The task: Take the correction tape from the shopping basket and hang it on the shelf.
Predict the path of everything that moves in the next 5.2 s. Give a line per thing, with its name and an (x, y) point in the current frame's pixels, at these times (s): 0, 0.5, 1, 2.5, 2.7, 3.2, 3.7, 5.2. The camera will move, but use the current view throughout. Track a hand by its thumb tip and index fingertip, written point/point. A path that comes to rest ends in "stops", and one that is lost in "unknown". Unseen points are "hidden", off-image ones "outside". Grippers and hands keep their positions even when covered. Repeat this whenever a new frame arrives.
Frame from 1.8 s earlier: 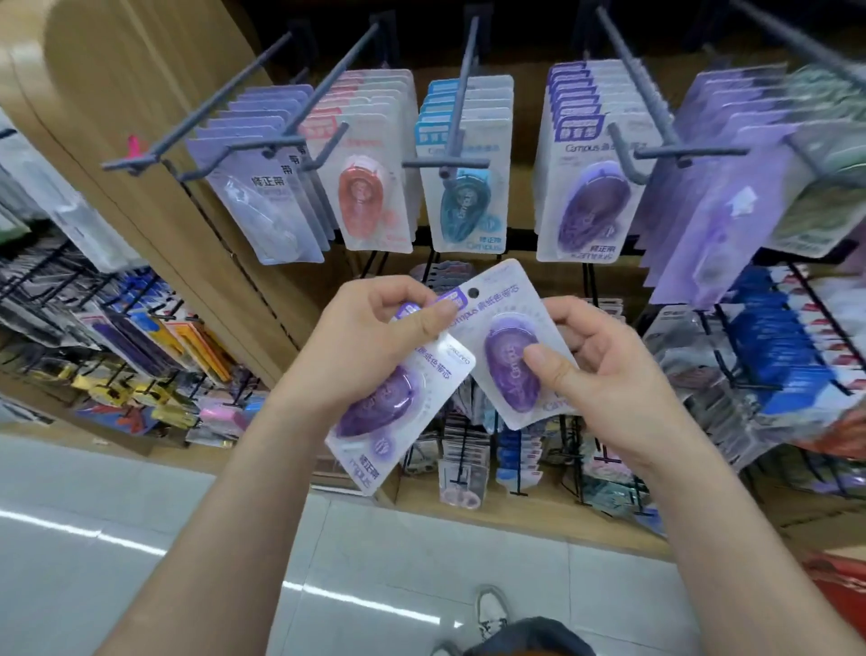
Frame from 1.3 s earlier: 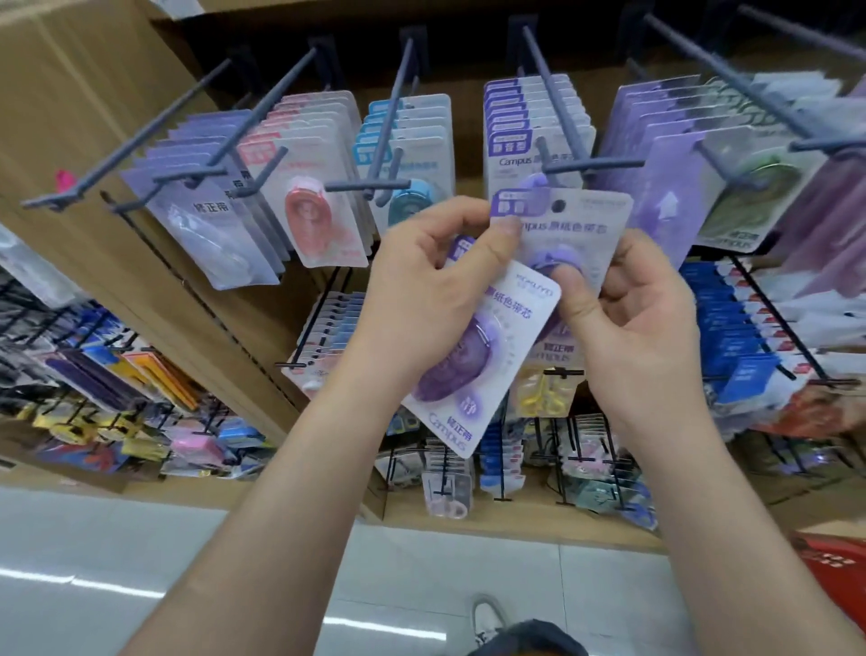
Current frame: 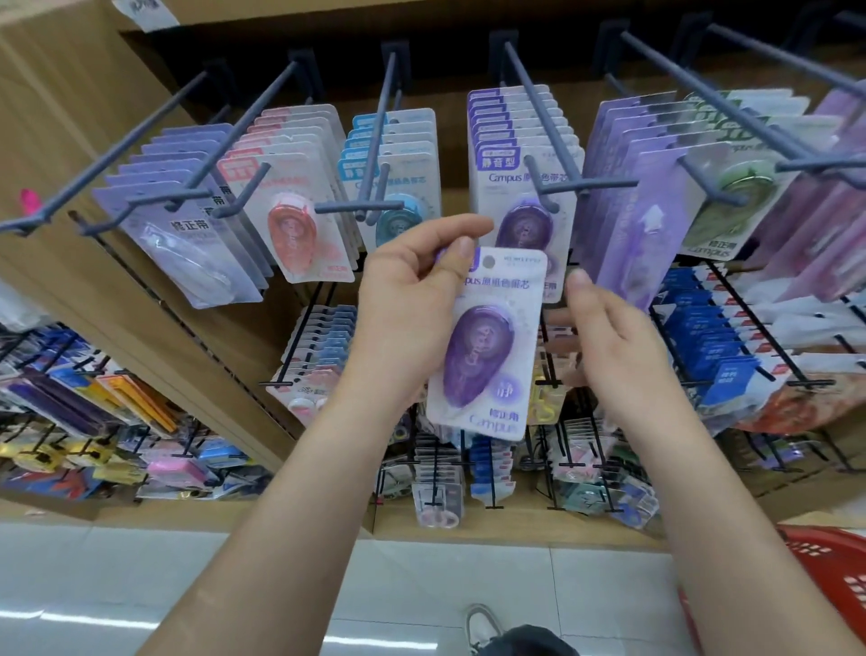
purple Campus correction tape pack: (484, 344) (546, 287) (537, 270) hidden hidden hidden hidden hidden
left hand: (465, 243)/(494, 228) (540, 221)/(541, 201) (506, 224)/(525, 216) (651, 616)/(677, 634) outside outside outside (824, 653)/outside
right hand: (570, 266)/(538, 294) (571, 308)/(544, 328) (566, 292)/(558, 325) outside outside outside outside outside

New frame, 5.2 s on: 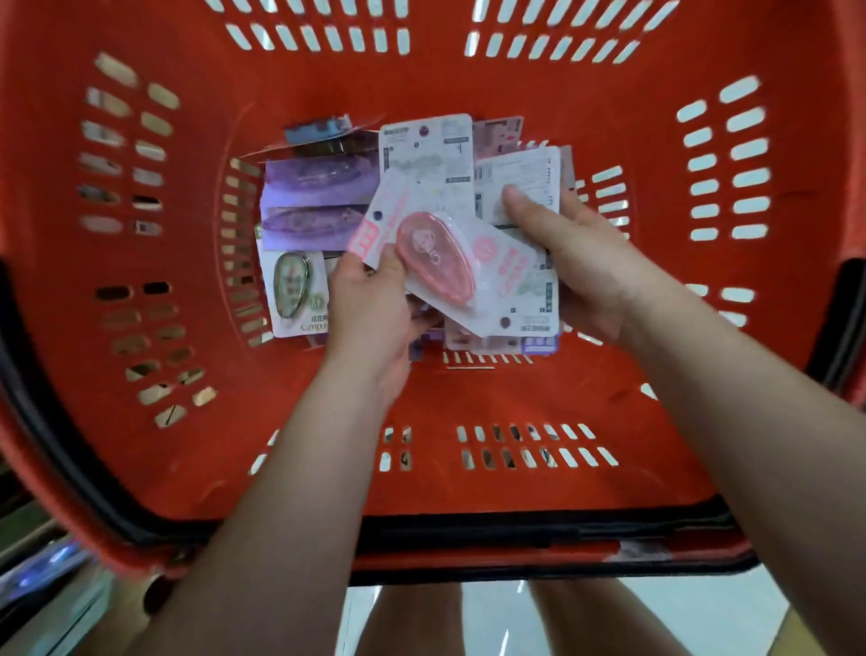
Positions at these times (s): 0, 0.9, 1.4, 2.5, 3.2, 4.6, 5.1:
blue Campus correction tape pack: (428, 169) (351, 92) hidden hidden hidden hidden hidden
pink Campus correction tape pack: (440, 256) (447, 221) hidden hidden hidden hidden hidden
purple Campus correction tape pack: (521, 223) (618, 164) hidden hidden hidden hidden hidden
purple Campus correction tape pack: (514, 341) (610, 431) hidden hidden hidden hidden hidden
left hand: (397, 241)/(409, 225) (349, 211)/(322, 191) unknown
right hand: (495, 207)/(492, 195) (544, 213)/outside unknown

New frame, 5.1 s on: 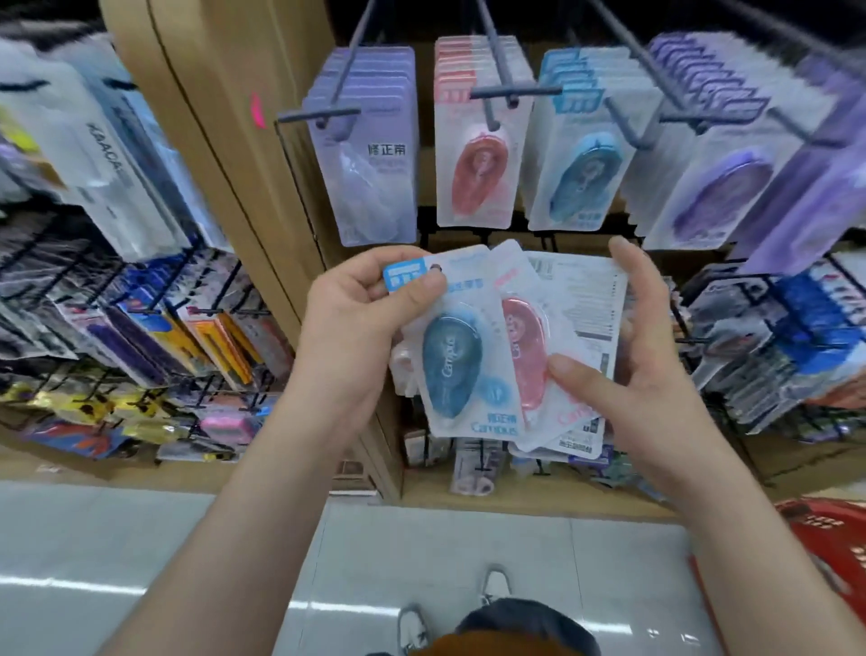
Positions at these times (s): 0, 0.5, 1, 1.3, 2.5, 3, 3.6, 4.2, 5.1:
blue Campus correction tape pack: (459, 348) (620, 239) (615, 228) (614, 219) (594, 174) stops
pink Campus correction tape pack: (534, 349) (667, 320) (709, 329) (715, 340) (582, 299) (488, 271) (486, 221) (467, 187) (467, 187)
purple Campus correction tape pack: (585, 331) (784, 303) (840, 307) (828, 321) (686, 281) (589, 280) (595, 280) (564, 283) (551, 292)
purple Campus correction tape pack: hidden hidden hidden hidden (623, 409) (573, 412) (591, 403) (597, 391) (592, 352)
left hand: (443, 279)/(439, 266) (646, 150)/(656, 145) (621, 136)/(644, 124) (634, 147)/(645, 132) (572, 223)/(579, 222) (447, 207)/(468, 207) (488, 120)/(499, 123) (486, 187)/(471, 165) (470, 325)/(516, 329)
right hand: (545, 361)/(608, 244) (720, 338)/(783, 244) (811, 347)/(790, 264) (784, 363)/(795, 280) (651, 292)/(651, 248) (545, 350)/(567, 268) (580, 332)/(579, 281) (562, 331)/(564, 281) (603, 256)/(549, 265)

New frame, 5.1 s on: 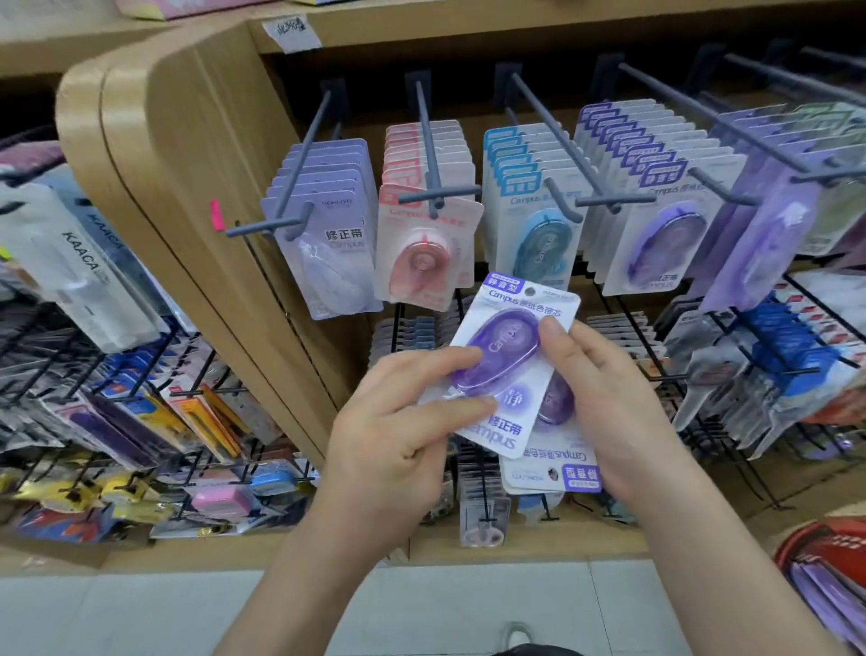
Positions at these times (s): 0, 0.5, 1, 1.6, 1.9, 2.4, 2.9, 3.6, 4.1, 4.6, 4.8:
purple Campus correction tape pack: (505, 361) (488, 380) (638, 357) (803, 272) (798, 274) (783, 272) (759, 259) (753, 226) stops
purple Campus correction tape pack: (555, 413) (561, 415) (685, 421) (807, 394) (799, 398) (773, 398) (784, 384) (735, 371) (718, 344) (762, 363) (741, 344)
lavender pack of clear correction tape: hidden hidden hidden hidden hidden hidden hidden (810, 321) (784, 387) (849, 375) (803, 393)
left hand: (433, 397)/(480, 396) (500, 295)/(500, 288) (631, 281)/(632, 289) (759, 194)/(757, 207) (751, 200)/(756, 209) (743, 192)/(746, 207) (698, 283)/(701, 254) (689, 323)/(693, 327) (672, 297)/(684, 294) (712, 429)/(691, 386) (643, 365)/(641, 349)
right hand: (552, 320)/(505, 329) (519, 346)/(514, 377) (633, 372)/(629, 377) (753, 340)/(749, 351) (739, 340)/(745, 357) (722, 335)/(728, 356) (753, 334)/(757, 332) (760, 341)/(737, 300) (781, 342)/(821, 250) (830, 323)/(821, 307) (819, 327)/(816, 309)

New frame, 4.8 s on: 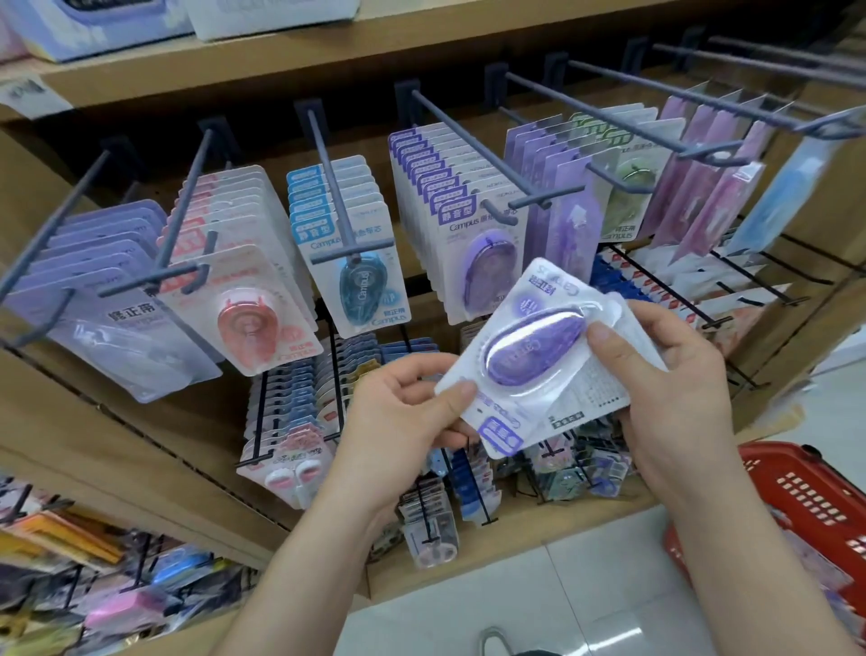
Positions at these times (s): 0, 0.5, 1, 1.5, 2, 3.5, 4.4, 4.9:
purple Campus correction tape pack: (534, 354) (532, 403) (541, 323) (525, 308) (497, 274) (473, 257) stops
lavender pack of clear correction tape: (595, 388) (579, 383) (490, 397) (482, 399) (554, 355) (451, 367) (149, 390) (154, 385)
left hand: (470, 385)/(468, 369) (447, 354)/(504, 319) (508, 244)/(511, 243) (492, 221)/(490, 205) (497, 294)/(473, 245) (429, 337)/(430, 326) (24, 332)/(16, 332) (34, 353)/(64, 337)
right hand: (594, 326)/(593, 307) (560, 368)/(553, 378) (582, 321)/(572, 371) (567, 297)/(538, 344) (579, 327)/(572, 323) (486, 379)/(467, 378) (161, 453)/(170, 450) (160, 439)/(151, 438)

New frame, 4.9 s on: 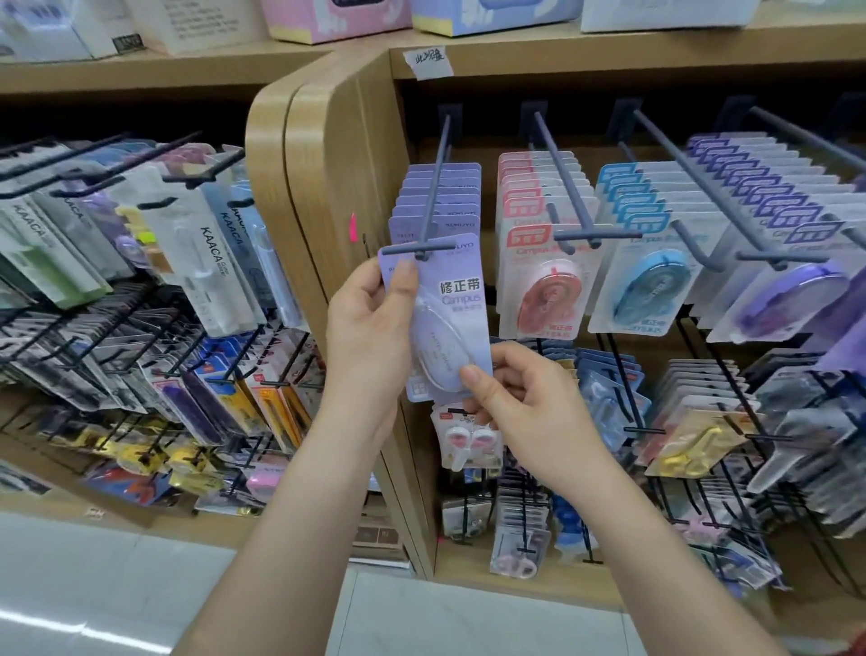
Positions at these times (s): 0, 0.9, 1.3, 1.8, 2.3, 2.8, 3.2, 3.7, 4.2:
lavender pack of clear correction tape: (441, 319) (435, 284) (435, 284) hidden hidden hidden hidden hidden hidden
left hand: (404, 266)/(426, 260) (395, 362)/(397, 347) (552, 559)/(560, 554) outside outside outside outside outside outside
right hand: (462, 367)/(457, 363) (568, 437)/(551, 431) outside/(749, 643) outside outside outside outside outside outside

